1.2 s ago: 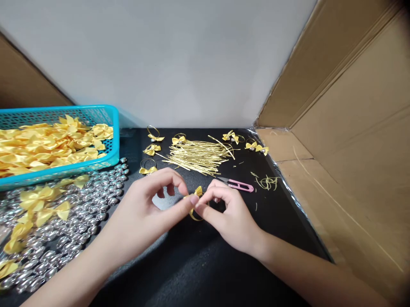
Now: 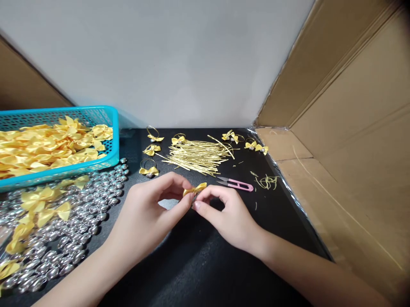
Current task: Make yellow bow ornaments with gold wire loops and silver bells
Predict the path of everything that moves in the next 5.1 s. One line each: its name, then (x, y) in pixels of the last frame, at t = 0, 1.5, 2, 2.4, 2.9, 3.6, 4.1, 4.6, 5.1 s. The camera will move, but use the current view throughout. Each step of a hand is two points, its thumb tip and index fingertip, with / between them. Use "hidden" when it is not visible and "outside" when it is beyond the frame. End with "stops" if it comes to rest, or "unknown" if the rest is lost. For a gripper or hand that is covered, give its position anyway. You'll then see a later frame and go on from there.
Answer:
yellow bow ornament with gold loop and silver bell: (195, 191) (198, 191) (196, 191) (197, 191) (199, 192) (204, 197) (199, 201) (203, 196) (200, 199)
sewing needle with yellow thread: hidden (202, 200) (205, 189) (202, 186) (201, 186) (209, 186) hidden hidden hidden
right hand: (195, 204)/(195, 209) (202, 204)/(213, 212) (213, 193)/(220, 208) (220, 186)/(231, 201) (210, 183)/(205, 192) (211, 182)/(210, 188) (204, 194)/(199, 198) (212, 180)/(205, 174) (205, 192)/(204, 197)

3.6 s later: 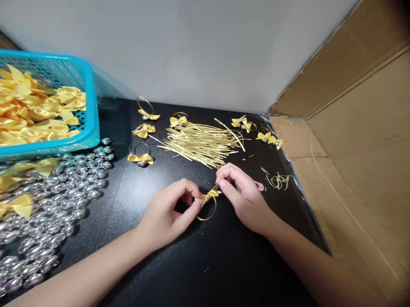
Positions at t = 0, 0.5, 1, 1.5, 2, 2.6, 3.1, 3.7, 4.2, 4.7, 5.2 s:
yellow bow ornament with gold loop and silver bell: (209, 197) (203, 202) (208, 195) (204, 199) (204, 191) (202, 192) (203, 198) (207, 191) stops
left hand: (199, 198)/(197, 203) (200, 198)/(197, 202) (200, 197)/(194, 202) (203, 198)/(203, 199) (200, 198)/(202, 195) (197, 191)/(197, 195) (201, 193)/(199, 200) (198, 192)/(197, 200) (202, 192)/(200, 202) stops
right hand: (220, 180)/(218, 188) (210, 194)/(204, 198) (221, 178)/(213, 169) (210, 191)/(209, 196) (210, 187)/(208, 195) (210, 187)/(208, 192) (208, 189)/(206, 195) (209, 194)/(203, 193) (208, 194)/(203, 204) (208, 198)/(206, 209) (210, 196)/(208, 204)

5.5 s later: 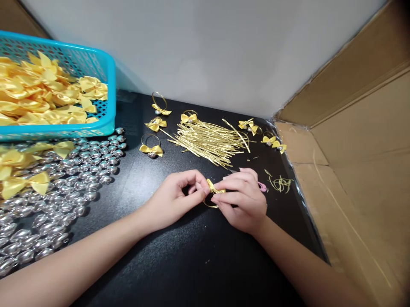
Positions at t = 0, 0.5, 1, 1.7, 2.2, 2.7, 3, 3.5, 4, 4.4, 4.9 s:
yellow bow ornament with gold loop and silver bell: (214, 189) (214, 187) (214, 193) (215, 197) (218, 204) (217, 204) (213, 205) (211, 201) (211, 197) stops
left hand: (210, 190)/(206, 196) (208, 189)/(205, 198) (206, 196)/(206, 201) (211, 201)/(212, 207) (208, 206)/(209, 207) (205, 201)/(209, 202) (205, 199)/(210, 200) (205, 197)/(211, 198) (204, 194)/(210, 196) (205, 195)/(208, 200) (204, 189)/(203, 200)
right hand: (214, 192)/(216, 201) (214, 189)/(214, 197) (217, 194)/(221, 199) (218, 199)/(216, 203) (214, 206)/(219, 208) (217, 198)/(215, 198) (218, 200)/(212, 202) (213, 198)/(211, 202) (212, 192)/(213, 200) (210, 195)/(212, 200) (212, 196)/(217, 203)

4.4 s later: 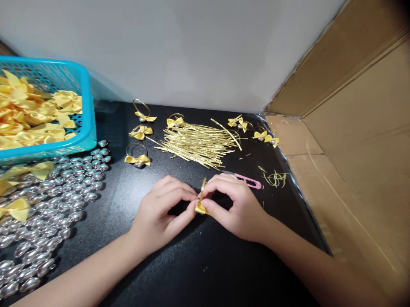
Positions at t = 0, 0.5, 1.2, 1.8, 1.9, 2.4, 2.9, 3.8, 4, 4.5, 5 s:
yellow bow ornament with gold loop and silver bell: (201, 205) (200, 203) (197, 198) (201, 198) (202, 197) (198, 188) (199, 197) (200, 197) (199, 194) (204, 193) (203, 201)
left hand: (196, 201)/(199, 206) (194, 196)/(194, 207) (190, 187)/(188, 203) (197, 191)/(193, 204) (197, 191)/(193, 204) (192, 188)/(192, 201) (198, 198)/(196, 200) (199, 197)/(197, 202) (199, 198)/(197, 202) (199, 198)/(198, 202) (202, 196)/(199, 202)
right hand: (201, 201)/(203, 207) (202, 202)/(207, 209) (200, 205)/(200, 214) (200, 204)/(206, 205) (200, 202)/(203, 198) (204, 194)/(204, 200) (203, 194)/(202, 199) (205, 195)/(206, 203) (203, 196)/(204, 202) (202, 196)/(202, 185) (203, 194)/(205, 203)

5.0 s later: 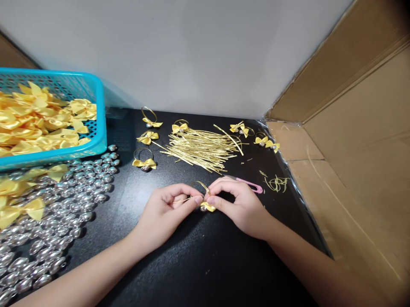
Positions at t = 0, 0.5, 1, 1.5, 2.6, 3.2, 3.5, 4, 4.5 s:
yellow bow ornament with gold loop and silver bell: (206, 204) (208, 200) (203, 201) (186, 236) (243, 233) (212, 203) (217, 207) stops
sewing needle with yellow thread: (187, 199) (190, 189) (191, 190) (206, 186) hidden (275, 201) (293, 215) (243, 254) (223, 215)
left hand: (205, 199)/(202, 205) (186, 184)/(182, 191) (179, 185)/(175, 190) (207, 194)/(202, 197) (231, 198)/(235, 210) (215, 203)/(212, 197) (221, 211)/(213, 198) (221, 212)/(214, 195) (219, 214)/(206, 200)
right hand: (206, 197)/(208, 206) (207, 197)/(208, 202) (206, 198)/(202, 195) (205, 207)/(203, 171) unknown

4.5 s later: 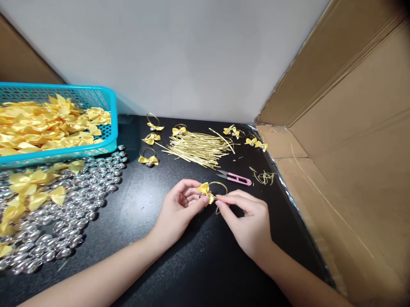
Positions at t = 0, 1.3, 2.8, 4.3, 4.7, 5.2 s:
yellow bow ornament with gold loop and silver bell: (208, 193) (208, 200) stops
left hand: (211, 198)/(201, 189) (210, 201)/(205, 200) (207, 205)/(205, 203) stops
right hand: (221, 201)/(213, 201) (221, 204)/(210, 206) (214, 205)/(211, 208) (217, 206)/(212, 210) stops

